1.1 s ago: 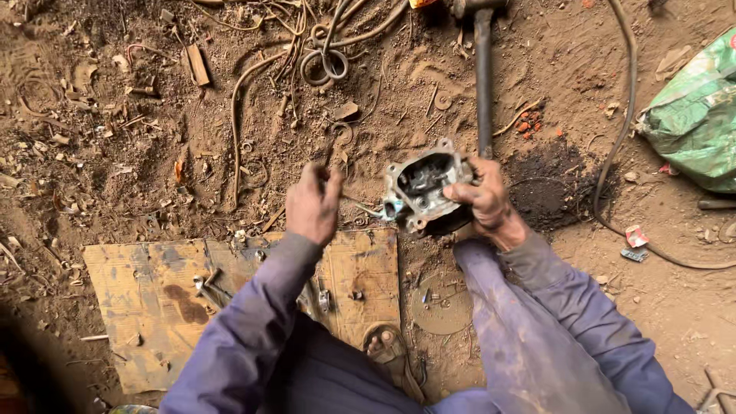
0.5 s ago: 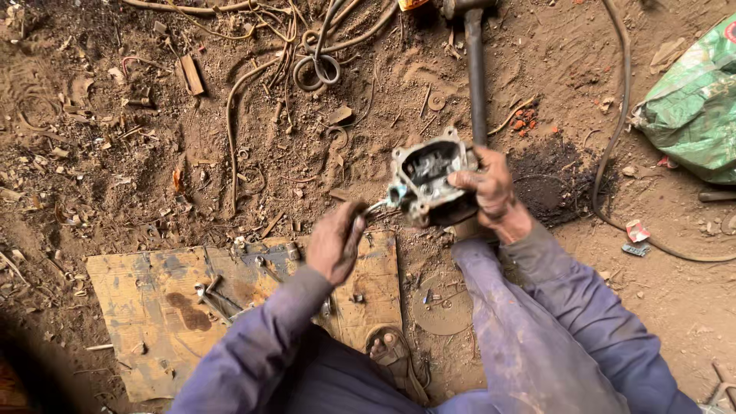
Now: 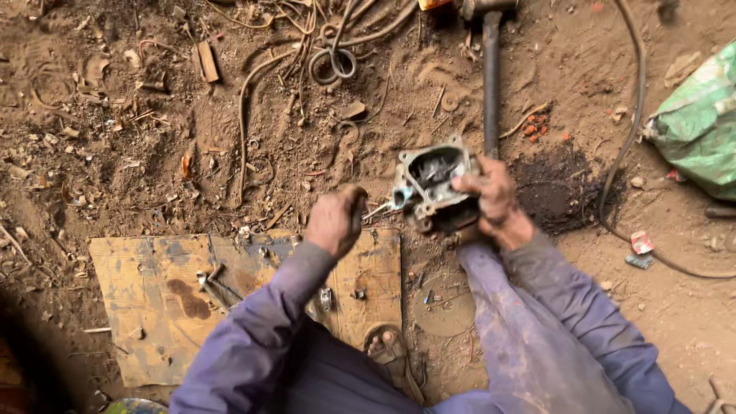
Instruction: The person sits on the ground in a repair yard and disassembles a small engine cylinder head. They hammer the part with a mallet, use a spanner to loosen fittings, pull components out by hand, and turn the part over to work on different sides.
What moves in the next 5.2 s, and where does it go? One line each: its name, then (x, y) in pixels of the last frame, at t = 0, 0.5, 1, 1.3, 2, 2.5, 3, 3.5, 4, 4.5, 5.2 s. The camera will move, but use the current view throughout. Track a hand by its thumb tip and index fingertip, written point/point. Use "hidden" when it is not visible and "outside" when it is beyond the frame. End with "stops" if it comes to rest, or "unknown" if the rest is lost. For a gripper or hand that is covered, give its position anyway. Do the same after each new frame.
small metal engine cylinder head: (438, 184) (442, 186) (442, 189) (441, 199) (437, 200) (439, 202) (438, 196) (433, 206) (455, 201) (470, 235) (462, 234)
small steel spanner: (375, 212) (386, 214) (345, 209) (321, 206) (265, 200) (180, 201) stops
left hand: (365, 191)/(364, 190) (369, 223)/(373, 206) (363, 166)/(365, 156) (367, 153)/(364, 154) (278, 215)/(258, 197) (403, 241)/(401, 218) (418, 243)/(397, 191) (415, 239)/(409, 196) (444, 251)/(421, 199) (466, 296)/(441, 236) (456, 287)/(443, 201)
right hand: (450, 186)/(441, 162) (459, 179)/(449, 162) (447, 182)/(451, 157) (430, 191)/(442, 164) (444, 194)/(435, 167) (476, 198)/(455, 162) (459, 213)/(452, 158) (461, 225)/(449, 167) (512, 193)/(465, 159) (504, 199)/(453, 178) (497, 190)/(447, 185)

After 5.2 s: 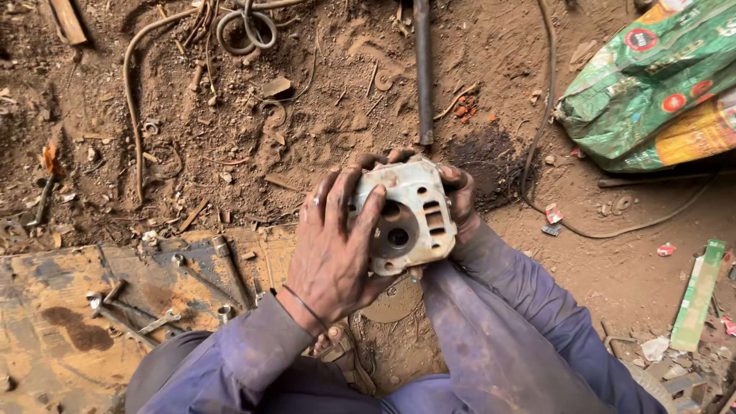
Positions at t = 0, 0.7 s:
small metal engine cylinder head: (401, 216) (379, 163)
left hand: (398, 272)/(381, 181) (378, 187)/(355, 162)
right hand: (433, 168)/(382, 165) (402, 149)/(374, 156)

